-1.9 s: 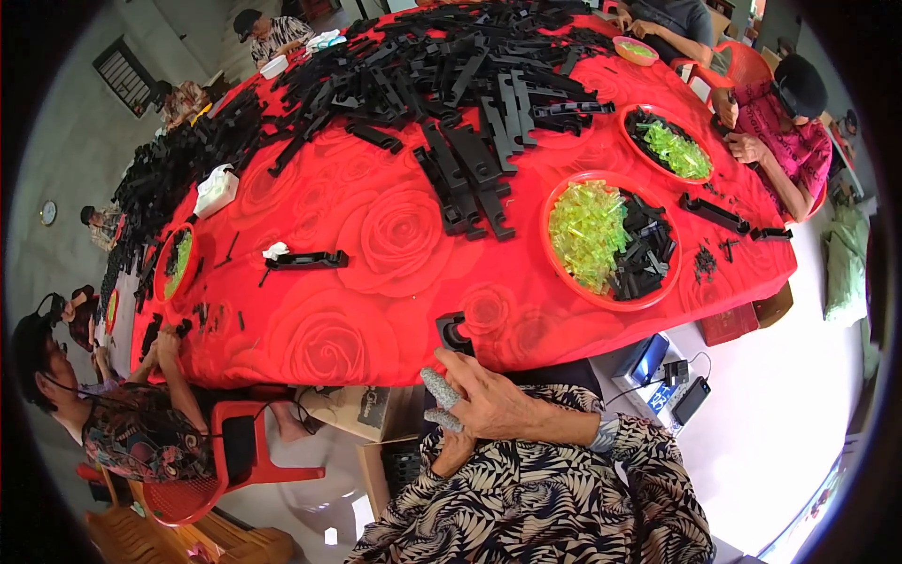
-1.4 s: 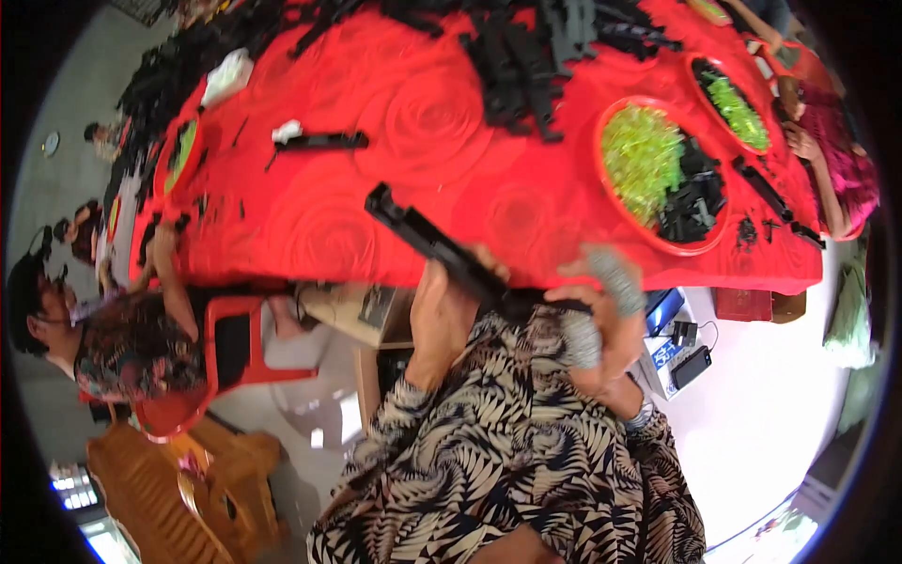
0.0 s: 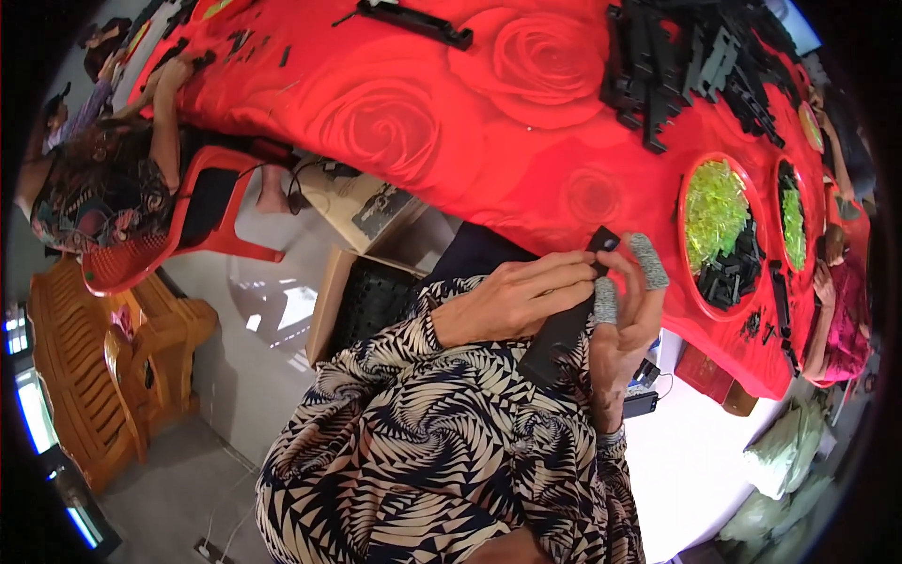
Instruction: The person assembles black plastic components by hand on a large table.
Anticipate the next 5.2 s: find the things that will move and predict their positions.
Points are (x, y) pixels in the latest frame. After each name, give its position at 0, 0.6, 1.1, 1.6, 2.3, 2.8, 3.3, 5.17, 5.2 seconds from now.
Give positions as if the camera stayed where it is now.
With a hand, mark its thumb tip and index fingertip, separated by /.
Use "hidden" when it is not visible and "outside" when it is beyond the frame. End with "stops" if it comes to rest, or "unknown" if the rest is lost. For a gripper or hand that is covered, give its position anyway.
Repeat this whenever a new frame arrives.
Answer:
long black plastic bar with hooked end: (567, 316) (520, 225) (564, 215) (427, 257) hidden hidden hidden hidden hidden
left hand: (565, 312)/(590, 288) (530, 247)/(501, 195) (557, 225)/(543, 204) (409, 245)/(413, 240) (393, 267)/(391, 277) (397, 268)/(394, 275) (409, 266)/(402, 275) (579, 201)/(583, 215) (579, 193)/(584, 207)
right hand: (597, 308)/(641, 246) (607, 279)/(622, 255) (591, 282)/(602, 247) (479, 289)/(474, 251) (519, 280)/(521, 262) (518, 281)/(522, 264) (532, 280)/(532, 262) (605, 222)/(611, 223) (606, 221)/(612, 221)

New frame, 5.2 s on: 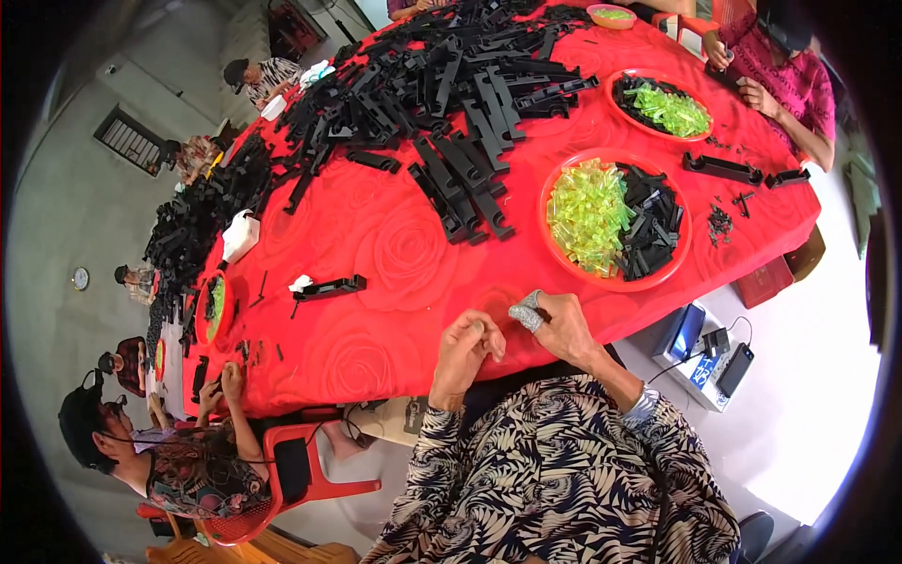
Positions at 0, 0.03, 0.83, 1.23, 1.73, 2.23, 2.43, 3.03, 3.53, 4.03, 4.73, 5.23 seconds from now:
long black plastic bar with hooked end: (435, 202) (435, 202) (435, 202) (435, 202) (439, 206) (478, 300) (489, 306) (485, 309) (485, 309) (487, 315) (494, 365) (504, 366)
left hand: (478, 326)/(491, 330) (475, 321)/(489, 324) (491, 314)/(501, 330) (410, 204)/(399, 185) (425, 208)/(437, 193) (479, 300)/(466, 284) (492, 298)/(467, 279) (475, 378)/(462, 364) (515, 365)/(475, 341) (505, 360)/(482, 345) (507, 409)/(500, 381) (496, 379)/(517, 366)
right hand: (516, 316)/(524, 311) (517, 315)/(523, 309) (527, 312)/(533, 309) (514, 317)/(539, 318) (511, 317)/(531, 317) (511, 335)/(525, 325) (525, 346)/(527, 335) (622, 254)/(591, 224) (626, 247)/(602, 225) (630, 240)/(616, 217) (522, 358)/(504, 339) (527, 359)/(501, 347)

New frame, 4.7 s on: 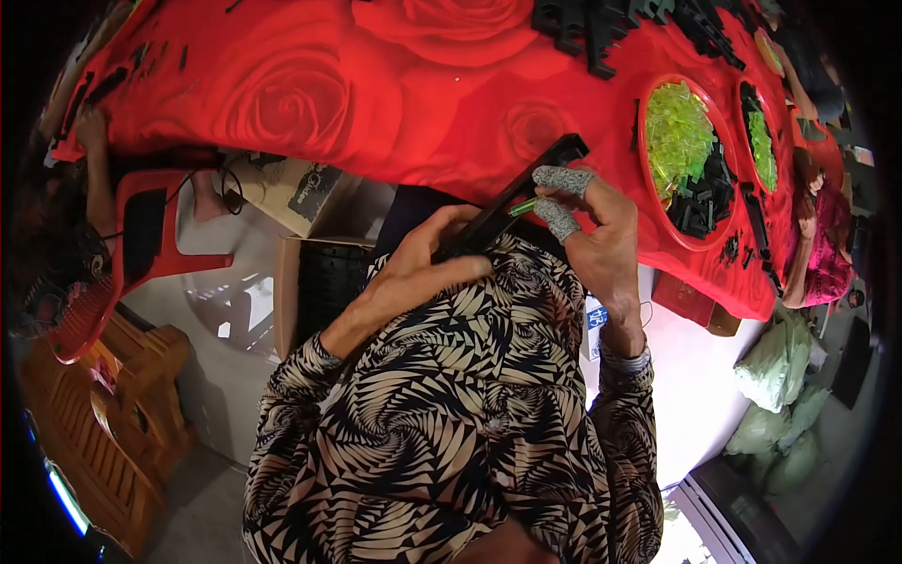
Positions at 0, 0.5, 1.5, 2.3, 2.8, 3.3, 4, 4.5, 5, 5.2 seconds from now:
long black plastic bar with hooked end: (509, 199) (507, 205) (510, 205) (516, 200) (525, 196) (529, 200) (532, 209) (531, 213) (535, 210) (538, 211)
left hand: (483, 261)/(478, 215) (478, 211)/(503, 209) (477, 206)/(500, 211) (477, 208)/(500, 212) (472, 212)/(492, 210) (470, 221)/(492, 212) (469, 225)/(491, 222) (468, 227)/(490, 226) (476, 220)/(495, 224) (479, 220)/(497, 224)
right hand: (542, 212)/(541, 178) (547, 218)/(528, 183) (540, 221)/(529, 187) (506, 276)/(524, 278) (496, 261)/(519, 265) (497, 271)/(506, 255) (497, 273)/(507, 238) (489, 276)/(501, 251) (506, 278)/(517, 251) (504, 280)/(518, 243)

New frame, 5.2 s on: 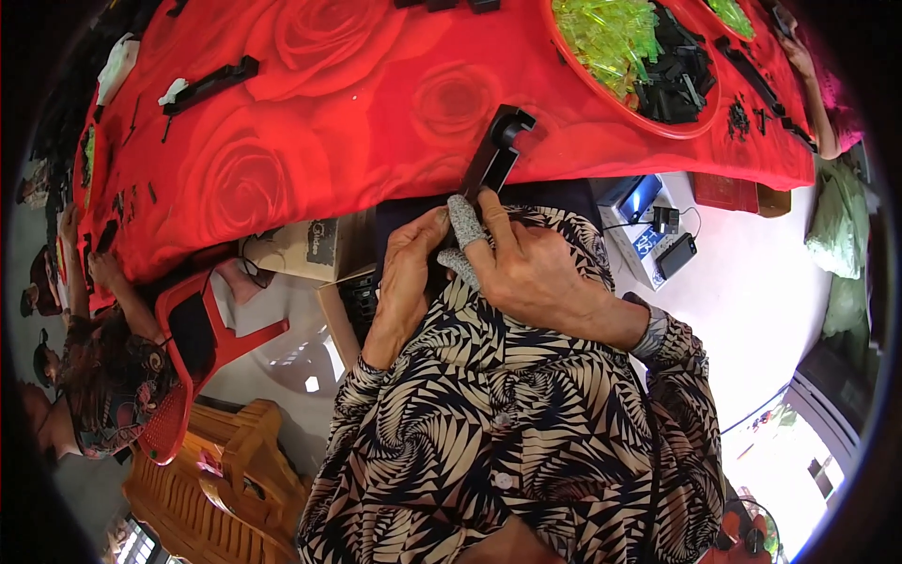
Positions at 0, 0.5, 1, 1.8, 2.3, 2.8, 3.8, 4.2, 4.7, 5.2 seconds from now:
long black plastic bar with hooked end: (479, 180) (482, 189) (486, 188) (460, 174) (461, 164) (462, 153) (462, 150) (463, 138) stops
small translucent green vial: hidden hidden hidden (462, 173) (466, 163) (468, 150) stops
small flat black plastic clip: hidden hidden hidden hidden hidden hidden (632, 100) (566, 129) (514, 196) (493, 205)
left hand: (442, 212)/(465, 206) (451, 223)/(468, 207) (453, 218)/(469, 204) (423, 194)/(461, 196) (431, 188)/(472, 189) (436, 175)/(478, 181) (403, 183)/(466, 189) (388, 248)/(416, 238) (436, 204)/(461, 199) (466, 217)/(459, 192)
right hand: (487, 259)/(480, 220) (488, 269)/(486, 219) (492, 269)/(487, 189) (619, 160)/(630, 148) (652, 102)/(666, 96) (647, 100)/(664, 97) (654, 126)/(652, 83) (585, 136)/(575, 92) (535, 189)/(531, 149) (515, 206)/(506, 143)

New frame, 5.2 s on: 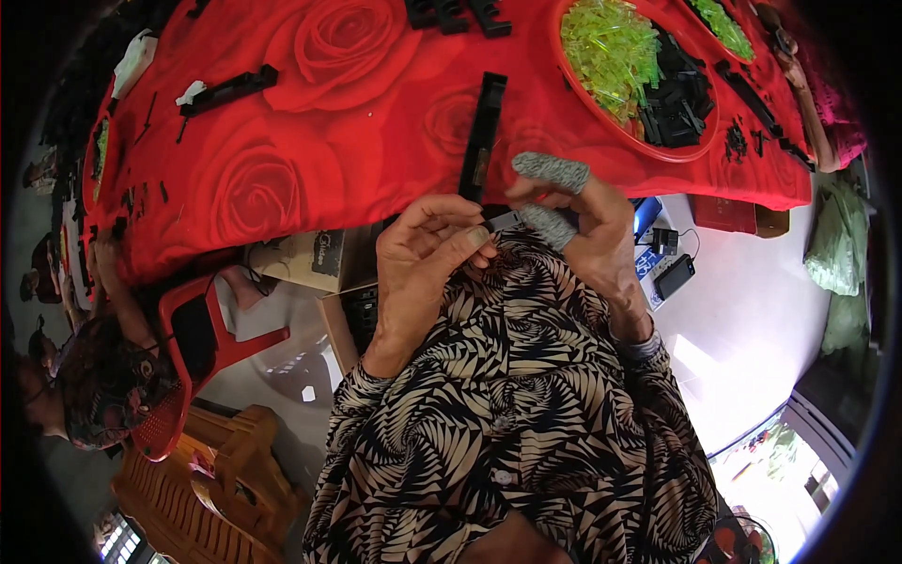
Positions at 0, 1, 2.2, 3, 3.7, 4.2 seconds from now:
long black plastic bar with hooked end: (479, 151) (479, 151) (479, 151) (479, 151) (479, 151) (455, 190)
small translucent green vial: (479, 166) (479, 166) (479, 166) (479, 166) (479, 166) (464, 183)
small flat black plastic clip: (503, 221) (502, 232) (505, 233) (505, 237) (530, 157) (480, 163)
left hand: (477, 231)/(472, 208) (495, 241)/(487, 222) (485, 237)/(477, 223) (488, 243)/(484, 230) (444, 244)/(420, 224) (451, 242)/(445, 210)
right hand: (523, 223)/(518, 164) (517, 245)/(509, 187) (519, 237)/(527, 207) (516, 253)/(524, 228) (551, 156)/(557, 147) (497, 156)/(505, 153)

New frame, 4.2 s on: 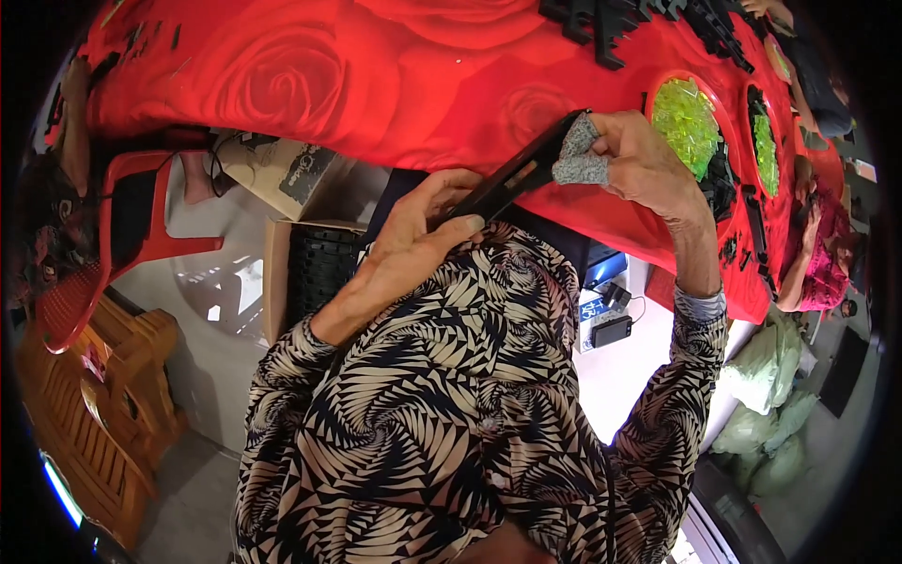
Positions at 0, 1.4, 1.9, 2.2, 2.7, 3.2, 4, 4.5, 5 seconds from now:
long black plastic bar with hooked end: (513, 178) (497, 206) (497, 207) (498, 206) (498, 207) (498, 203) (501, 195) (506, 191) (508, 199)
left hand: (478, 223)/(479, 188) (460, 246)/(476, 212) (461, 248)/(474, 213) (460, 245)/(476, 213) (458, 244)/(474, 213) (470, 240)/(474, 222) (474, 220)/(470, 211) (484, 214)/(480, 205) (476, 218)/(464, 222)
right hand: (568, 168)/(573, 168) (542, 218)/(530, 209) (547, 218)/(556, 214) (551, 215)/(556, 210) (545, 220)/(537, 215) (540, 224)/(551, 219) (531, 228)/(539, 219) (530, 225)/(542, 220) (550, 201)/(574, 168)

